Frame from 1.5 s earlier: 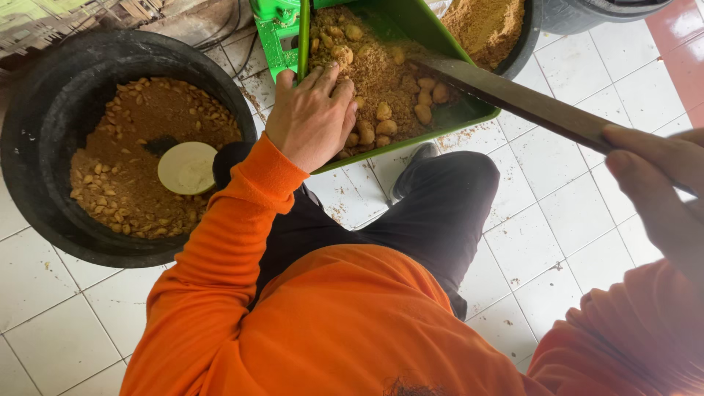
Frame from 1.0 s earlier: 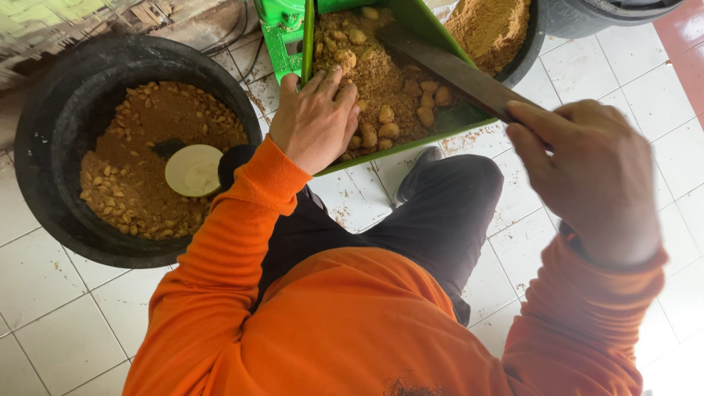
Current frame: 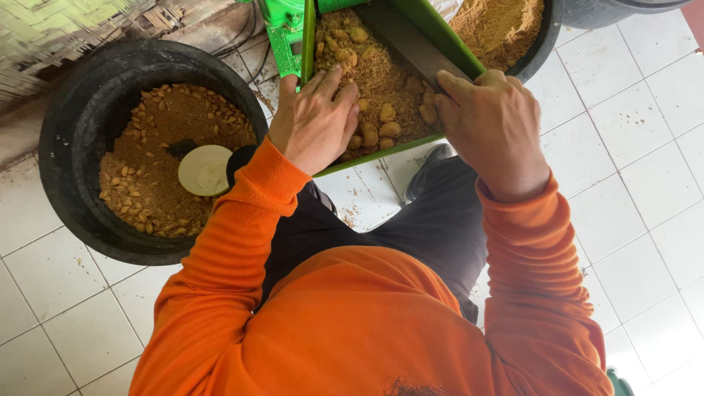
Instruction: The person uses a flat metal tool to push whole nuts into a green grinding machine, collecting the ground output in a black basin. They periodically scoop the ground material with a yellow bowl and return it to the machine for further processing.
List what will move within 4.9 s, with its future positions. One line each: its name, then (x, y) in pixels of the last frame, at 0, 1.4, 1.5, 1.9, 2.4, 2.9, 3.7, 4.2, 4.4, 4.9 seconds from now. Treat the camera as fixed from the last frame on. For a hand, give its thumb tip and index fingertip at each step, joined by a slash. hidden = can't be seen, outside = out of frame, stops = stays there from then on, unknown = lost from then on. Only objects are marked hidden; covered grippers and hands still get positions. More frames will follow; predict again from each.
flat metal bar: (416, 49) (506, 92) (507, 94) (439, 62) (408, 49) (412, 47) (542, 99) (464, 75) (434, 59) (407, 48)
right hand: (442, 99)/(444, 74) (586, 154)/(595, 129) (579, 146)/(588, 121) (478, 116)/(483, 93) (430, 101)/(436, 74) (439, 92)/(442, 64) (633, 149)/(631, 119) (514, 126)/(519, 103) (481, 117)/(484, 95) (433, 97)/(438, 75)

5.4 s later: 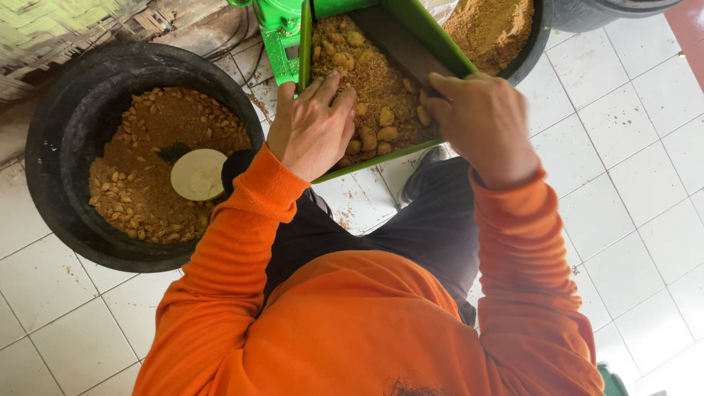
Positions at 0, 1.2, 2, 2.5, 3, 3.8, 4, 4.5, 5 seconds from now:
flat metal bar: (405, 49) (494, 98) (406, 53) (475, 74) (528, 111) (418, 50) (406, 51) (549, 103) (585, 140)
right hand: (432, 102)/(436, 73) (546, 141)/(554, 115) (425, 106)/(433, 77) (540, 123)/(542, 97) (589, 152)/(592, 131) (445, 104)/(449, 80) (432, 105)/(438, 78) (590, 133)/(591, 114) (597, 145)/(601, 125)

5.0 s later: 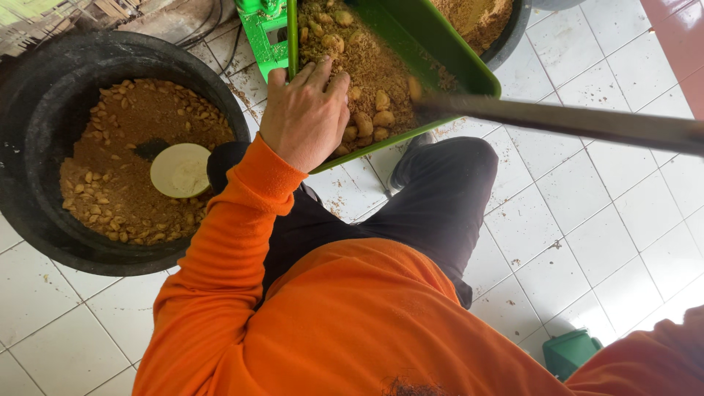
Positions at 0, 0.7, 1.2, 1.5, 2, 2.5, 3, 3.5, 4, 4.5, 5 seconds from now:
flat metal bar: (577, 121) (432, 49) (399, 32) (480, 63) (457, 55) (435, 39) (403, 28) (405, 20) (506, 67) (400, 17) (394, 20)
left hand: (343, 102)/(341, 74) (341, 101)/(338, 74) (340, 99)/(340, 75) (342, 52)/(323, 45) (334, 44)/(325, 21) (337, 43)/(327, 21) (338, 54)/(331, 25) (340, 59)/(334, 31) (341, 62)/(337, 33) stops
right hand: (589, 125)/(592, 105) (476, 108)/(479, 82) (432, 84)/(436, 56) (558, 109)/(560, 88) (505, 104)/(508, 87) (469, 86)/(475, 68) (433, 85)/(436, 62) (436, 73)/(440, 46) (560, 113)/(569, 88) (434, 71)/(437, 47) (427, 76)/(430, 44)

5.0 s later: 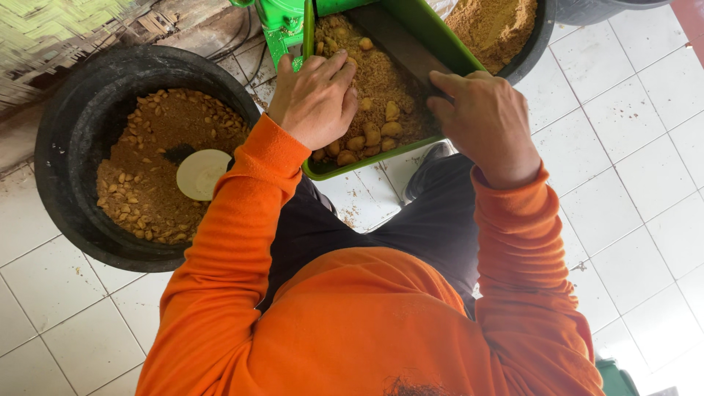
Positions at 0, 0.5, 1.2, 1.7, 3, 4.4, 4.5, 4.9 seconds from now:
flat metal bar: (403, 49) (475, 95) (532, 112) (495, 150) (553, 127) (465, 68) (452, 56) (423, 30)
left hand: (349, 90)/(346, 63) (348, 88)/(344, 64) (365, 39)/(370, 42) (339, 115)/(350, 116) (365, 114)/(383, 122) (362, 149)/(360, 117) stops
right hand: (434, 102)/(438, 72) (542, 153)/(537, 122) (618, 187)/(624, 167) (602, 210)/(596, 177) (675, 224)/(667, 209) (553, 92)/(537, 93) (560, 90)/(541, 91) (535, 82)/(528, 66)

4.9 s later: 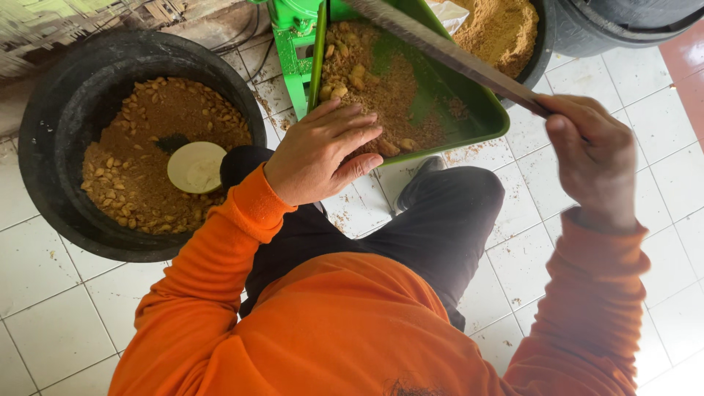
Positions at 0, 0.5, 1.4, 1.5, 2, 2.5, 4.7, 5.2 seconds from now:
flat metal bar: (449, 55) (414, 64) stops
left hand: (379, 164)/(376, 130) (354, 83)/(370, 42) (290, 54)/(372, 58) (264, 77)/(351, 68) (216, 219)/(202, 214) (223, 212)/(204, 192) unknown
right hand: (551, 117)/(546, 101) (467, 108)/(474, 54) (392, 162)/(374, 96) (346, 132)/(337, 86) (426, 138)/(452, 69) (426, 133)/(464, 69) (393, 214)/(407, 193) (407, 213)/(423, 196)

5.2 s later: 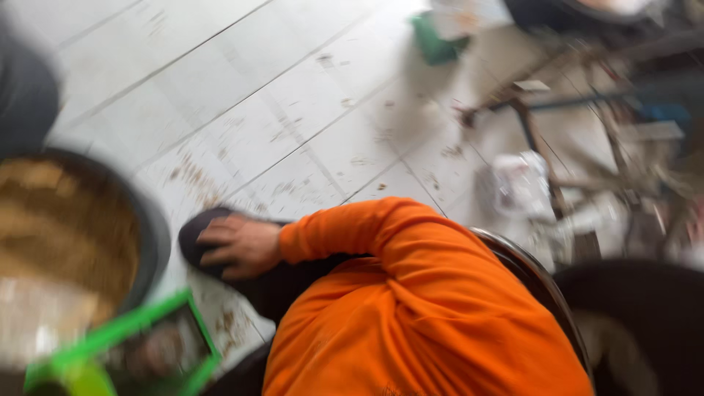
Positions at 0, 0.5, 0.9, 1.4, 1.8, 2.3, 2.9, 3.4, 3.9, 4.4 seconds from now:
left hand: (99, 327)/(6, 324) outside outside outside outside outside outside outside outside outside
right hand: (229, 275)/(204, 261) (216, 234)/(183, 214) (213, 245)/(187, 225) (199, 243)/(179, 228) (166, 211)/(158, 192) (50, 324)/outside (9, 345)/outside outside outside outside

